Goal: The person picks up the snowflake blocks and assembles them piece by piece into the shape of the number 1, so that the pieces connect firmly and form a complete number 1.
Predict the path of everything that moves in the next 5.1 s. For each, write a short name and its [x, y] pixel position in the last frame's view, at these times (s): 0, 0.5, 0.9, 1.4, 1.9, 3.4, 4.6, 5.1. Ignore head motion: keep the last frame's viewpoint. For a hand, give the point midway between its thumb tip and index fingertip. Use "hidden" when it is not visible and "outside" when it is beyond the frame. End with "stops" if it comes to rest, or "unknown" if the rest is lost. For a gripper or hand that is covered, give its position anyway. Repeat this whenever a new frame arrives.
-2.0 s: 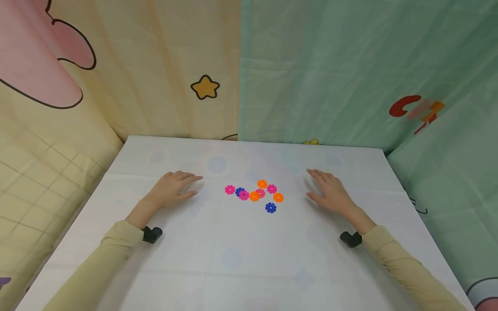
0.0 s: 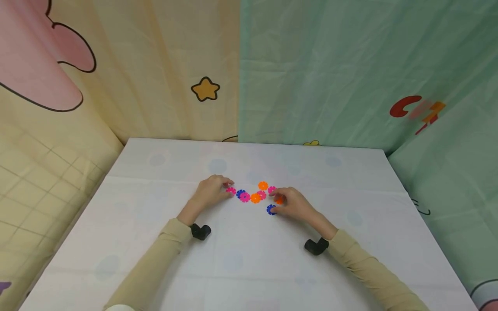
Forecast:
pink snowflake block: [231, 192] [231, 191] [231, 192] [231, 192] [231, 191] [244, 184] [253, 183] [254, 184]
blue snowflake block: [272, 209] [271, 209] [271, 210] [271, 209] [271, 209] [269, 187] [262, 180] [263, 180]
left hand: [231, 191] [230, 193] [230, 193] [230, 192] [230, 192] [244, 183] [253, 180] [254, 181]
right hand: [268, 205] [267, 210] [267, 211] [267, 211] [266, 211] [267, 187] [262, 181] [264, 181]

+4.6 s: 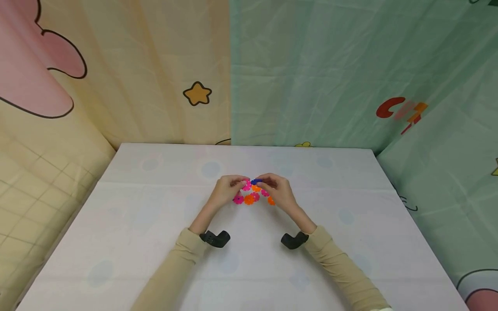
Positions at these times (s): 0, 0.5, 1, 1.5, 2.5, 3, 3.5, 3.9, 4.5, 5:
blue snowflake block: [255, 181] [256, 181] [257, 180] [256, 182] [256, 185] [257, 185] [258, 183] [250, 186] [236, 187] [237, 192]
left hand: [246, 182] [247, 182] [247, 182] [248, 183] [248, 186] [249, 186] [253, 187] [248, 190] [234, 191] [234, 195]
right hand: [255, 182] [257, 182] [256, 182] [256, 184] [255, 188] [255, 187] [258, 183] [260, 186] [274, 192] [271, 197]

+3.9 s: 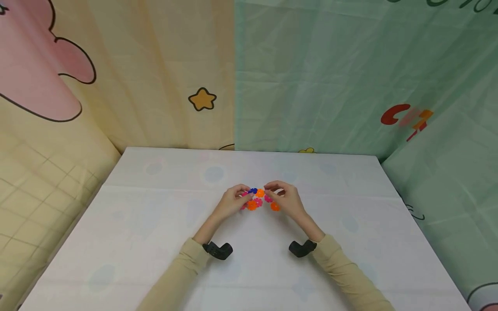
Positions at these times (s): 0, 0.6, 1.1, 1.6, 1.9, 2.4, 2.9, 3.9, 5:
blue snowflake block: [253, 191] [239, 192] [240, 196] [238, 197] [239, 197] [243, 197] [249, 198] [255, 196] [255, 193]
orange snowflake block: [275, 206] [275, 206] [275, 206] [275, 205] [276, 205] [275, 204] [269, 197] [264, 192] [262, 190]
left hand: [251, 194] [237, 195] [237, 200] [236, 199] [237, 200] [241, 201] [247, 202] [254, 200] [255, 197]
right hand: [263, 190] [277, 197] [274, 202] [273, 207] [274, 207] [275, 203] [268, 195] [264, 190] [261, 189]

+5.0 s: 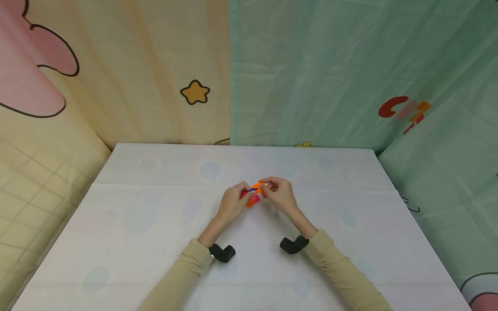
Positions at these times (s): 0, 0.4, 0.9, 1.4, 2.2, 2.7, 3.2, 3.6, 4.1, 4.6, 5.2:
pink snowflake block: [244, 193] [243, 192] [242, 193] [241, 196] [229, 193] [223, 193] hidden hidden hidden hidden hidden
blue snowflake block: [252, 190] [251, 190] [249, 190] [248, 192] [235, 188] [229, 188] [225, 190] [225, 191] hidden hidden hidden
orange snowflake block: [259, 187] [259, 187] [258, 188] [256, 189] [242, 185] [237, 185] [234, 185] [235, 186] [237, 187] [242, 189] [247, 189]
orange snowflake block: [251, 203] [251, 203] [251, 203] [251, 203] [251, 203] [251, 203] [251, 203] [249, 201] [254, 199] [257, 190] [256, 184]
left hand: [252, 194] [250, 194] [250, 193] [253, 192] [242, 188] [234, 187] [231, 188] [232, 188] [234, 191] [239, 193] [244, 192]
right hand: [258, 186] [258, 186] [258, 185] [257, 185] [257, 187] [251, 195] [247, 202] [248, 203] [253, 199] [256, 190] [256, 182]

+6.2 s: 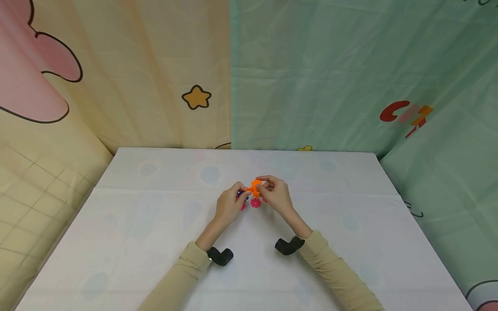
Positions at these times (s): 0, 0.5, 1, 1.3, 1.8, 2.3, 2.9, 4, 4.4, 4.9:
blue snowflake block: [239, 194] [240, 195] [241, 197] [237, 199] [235, 202] [227, 200] hidden hidden hidden hidden
orange snowflake block: [248, 189] [249, 190] [251, 192] [245, 195] [243, 197] [234, 195] [225, 193] [223, 194] [224, 195] [228, 195]
orange snowflake block: [256, 186] [255, 187] [257, 189] [253, 192] [253, 193] [241, 191] [232, 189] [230, 189] [231, 190] [234, 191]
pink snowflake block: [242, 206] [242, 206] [242, 206] [242, 206] [242, 206] [242, 206] [242, 206] [242, 206] [242, 207] [249, 196]
left hand: [247, 194] [247, 194] [250, 194] [246, 196] [246, 199] [238, 195] [230, 192] [227, 193] [229, 193] [232, 195]
right hand: [255, 184] [254, 184] [256, 187] [253, 190] [251, 193] [252, 190] [245, 197] [236, 206] [239, 203] [248, 193]

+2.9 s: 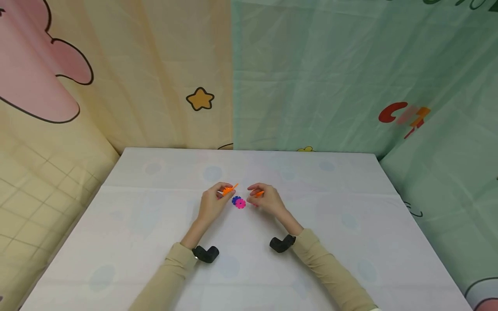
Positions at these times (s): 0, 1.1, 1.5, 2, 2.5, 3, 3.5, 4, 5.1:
orange snowflake block: [226, 191] [225, 192] [226, 193] [230, 193] [233, 193] [237, 194] stops
orange snowflake block: [233, 187] [231, 187] [232, 188] [236, 189] [240, 192] stops
pink snowflake block: [240, 203] [240, 203] [243, 204] [250, 193] [250, 186] stops
left hand: [231, 190] [229, 191] [231, 191] [233, 193] [237, 195] [242, 195] [242, 192] stops
right hand: [246, 195] [238, 203] [240, 201] [248, 191] [250, 185] stops

